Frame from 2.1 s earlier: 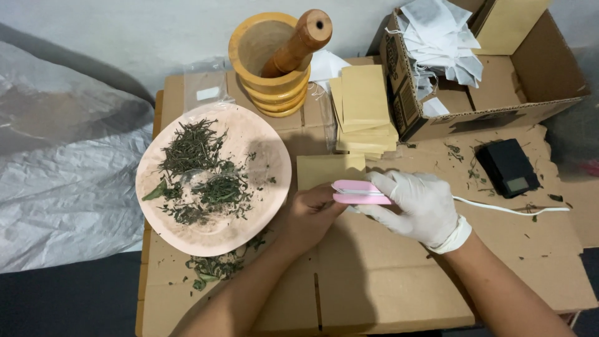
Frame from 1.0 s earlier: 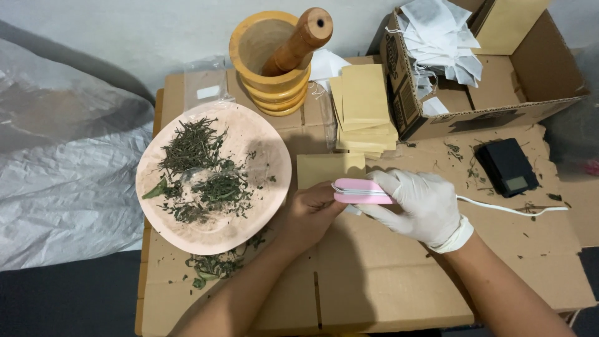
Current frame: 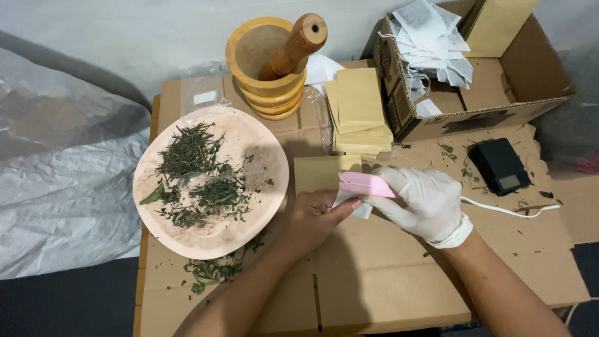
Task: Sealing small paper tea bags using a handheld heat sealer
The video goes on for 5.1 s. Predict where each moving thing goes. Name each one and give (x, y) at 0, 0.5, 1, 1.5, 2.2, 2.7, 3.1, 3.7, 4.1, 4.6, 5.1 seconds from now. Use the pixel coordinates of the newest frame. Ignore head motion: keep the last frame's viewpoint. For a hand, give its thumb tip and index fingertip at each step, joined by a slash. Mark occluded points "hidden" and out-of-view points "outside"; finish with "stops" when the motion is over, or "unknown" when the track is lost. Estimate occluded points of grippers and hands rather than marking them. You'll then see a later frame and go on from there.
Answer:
pink handheld heat sealer: (376, 186) (371, 192) (372, 192) (377, 195) (382, 191) (386, 188) (389, 189) (383, 188) (385, 186) (380, 178) (378, 188)
white paper tea bag: (353, 203) (344, 203) (346, 203) (348, 207) (348, 201) (346, 201) (344, 194) (347, 201) (347, 199) (346, 196) (351, 199)
left hand: (362, 198)/(361, 207) (348, 204)/(353, 199) (349, 195)/(333, 214) (347, 199)/(345, 203) (350, 201)/(344, 214) (348, 201)/(337, 222) (342, 197)/(347, 201) (348, 199)/(348, 208) (345, 201)/(342, 214) (347, 194)/(336, 216) (346, 193)/(333, 221)
right hand: (372, 193)/(379, 183) (365, 199)/(372, 190) (363, 202)/(370, 187) (366, 206)/(372, 190) (355, 201)/(365, 187) (372, 203)/(380, 185) (360, 211)/(369, 170) (369, 198)/(378, 188) (372, 197)/(378, 199) (368, 189)/(361, 182) (356, 199)/(360, 192)

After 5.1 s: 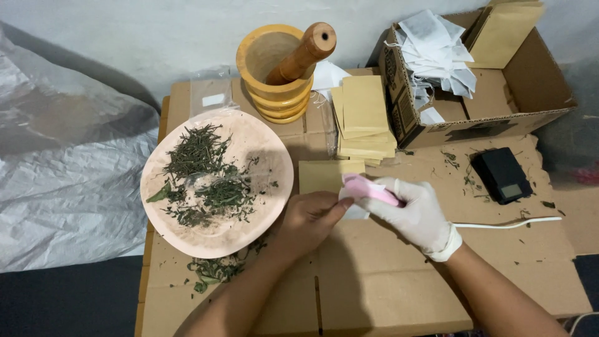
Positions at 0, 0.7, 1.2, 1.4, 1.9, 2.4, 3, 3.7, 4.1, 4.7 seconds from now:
pink handheld heat sealer: (381, 193) (409, 173) (379, 198) (379, 197) (379, 198) (373, 199) (366, 195) (371, 200) stops
white paper tea bag: (354, 203) (349, 194) (353, 213) (352, 212) (352, 213) (345, 209) (343, 204) stops
left hand: (350, 196)/(335, 224) (341, 192)/(324, 223) (346, 202)/(342, 213) (344, 201)/(337, 214) (342, 203)/(340, 212) (355, 216)/(353, 184) (349, 205)/(343, 182) (350, 210)/(350, 189) (345, 204)/(345, 199) (345, 203)/(344, 204)
right hand: (359, 203)/(363, 197) (393, 188)/(395, 169) (356, 210)/(370, 194) (356, 211)/(372, 197) (352, 208)/(370, 200) (364, 207)/(376, 198) (358, 208)/(369, 188) (365, 214)/(376, 190) stops

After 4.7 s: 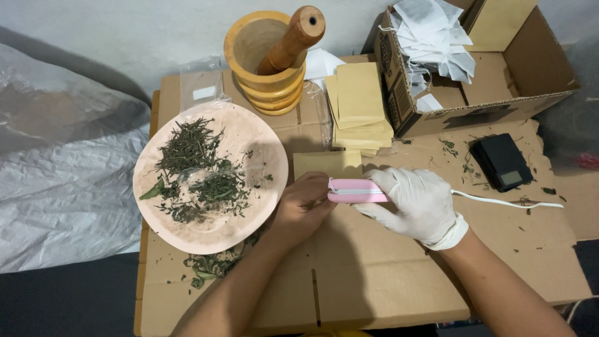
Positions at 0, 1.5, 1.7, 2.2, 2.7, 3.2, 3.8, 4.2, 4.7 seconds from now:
pink handheld heat sealer: (368, 191) (367, 194) (378, 187) (403, 186) (435, 188) stops
white paper tea bag: (342, 192) (333, 191) (341, 187) (309, 168) (318, 169) (354, 211) (347, 225) (351, 213) (364, 190)
small kraft paper pouch: (327, 166) (327, 166) (327, 166) (327, 166) (327, 166) (334, 182) (333, 184) (329, 175) (325, 171)
left hand: (341, 195)/(341, 196) (342, 199)/(343, 203) (336, 195)/(342, 190) (303, 166)/(311, 160) (312, 169)/(311, 178) (354, 213)/(351, 202) (347, 225)/(346, 220) (345, 214)/(343, 205) (351, 220)/(341, 202)
right hand: (360, 202)/(369, 180) (358, 204)/(368, 186) (357, 205)/(365, 175) (376, 206)/(380, 159) (350, 175)/(365, 166) (354, 178)/(355, 176) (359, 181)/(357, 178) (358, 211)/(356, 196) (378, 186)/(377, 181)

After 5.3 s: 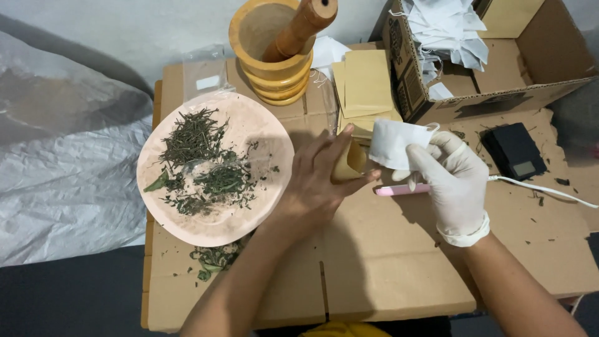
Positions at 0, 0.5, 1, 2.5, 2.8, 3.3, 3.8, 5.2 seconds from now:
white paper tea bag: (400, 145) (405, 143) (384, 164) (386, 175) (391, 177) (383, 177) (372, 167) hidden
small kraft paper pouch: (343, 161) (342, 170) (338, 171) (341, 172) stops
left hand: (356, 179)/(377, 171) (353, 198)/(346, 139) (357, 193)/(325, 158) (348, 185)/(353, 156) (347, 181)/(362, 165) (346, 180)/(365, 165) (342, 177)/(367, 161) (357, 187)/(336, 158)
right hand: (410, 150)/(410, 147) (421, 151)/(421, 145) (406, 169)/(403, 155) (371, 185)/(374, 167) (364, 182)/(367, 171) (372, 177)/(373, 169) (368, 174)/(366, 182) (382, 169)/(379, 156)

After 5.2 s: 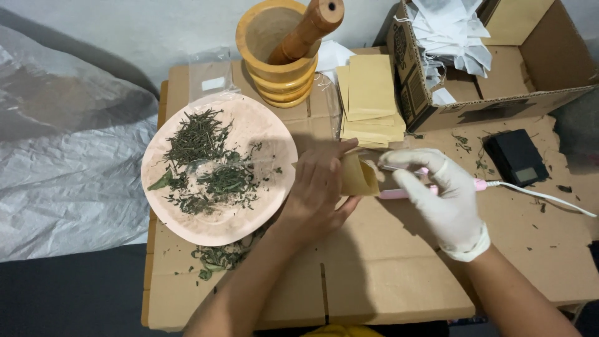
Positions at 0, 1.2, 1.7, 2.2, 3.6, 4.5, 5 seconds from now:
small kraft paper pouch: (349, 175) (353, 174) (352, 177) (357, 180) (350, 205) (352, 217) (352, 211)
left hand: (361, 189)/(341, 159) (366, 196)/(345, 155) (373, 194)/(343, 160) (373, 197)/(356, 164) (351, 185)/(349, 171) (336, 175)/(345, 170) (345, 177)/(343, 170)
right hand: (386, 171)/(383, 158) (378, 211)/(378, 185) (363, 220)/(366, 181) (352, 212)/(366, 182) (375, 186)/(376, 183) (370, 186)/(368, 174) (365, 185)/(364, 176)

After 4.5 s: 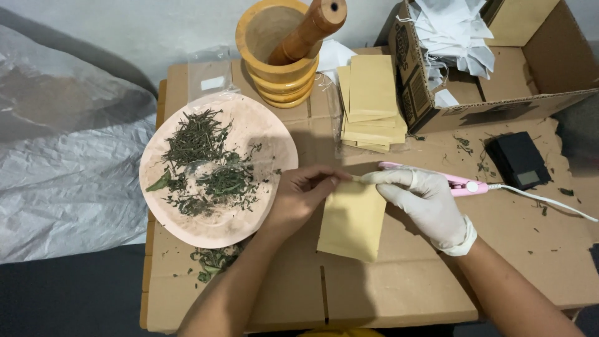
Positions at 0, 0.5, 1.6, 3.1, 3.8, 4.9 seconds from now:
pink handheld heat sealer: (449, 183) (449, 183) (449, 183) (385, 180) (391, 192) (395, 188)
small kraft paper pouch: (353, 219) (353, 213) (359, 194) (350, 197) (353, 207) (339, 196)
left hand: (337, 177)/(346, 171) (346, 178)/(344, 171) (364, 184)/(360, 172) (337, 165)/(350, 163) (351, 174)/(351, 181) (329, 164)/(333, 169)
right hand: (371, 188)/(369, 176) (366, 187)/(365, 178) (381, 179)/(379, 177) (367, 186)/(371, 163) (368, 193)/(377, 183) (378, 189)/(386, 183)

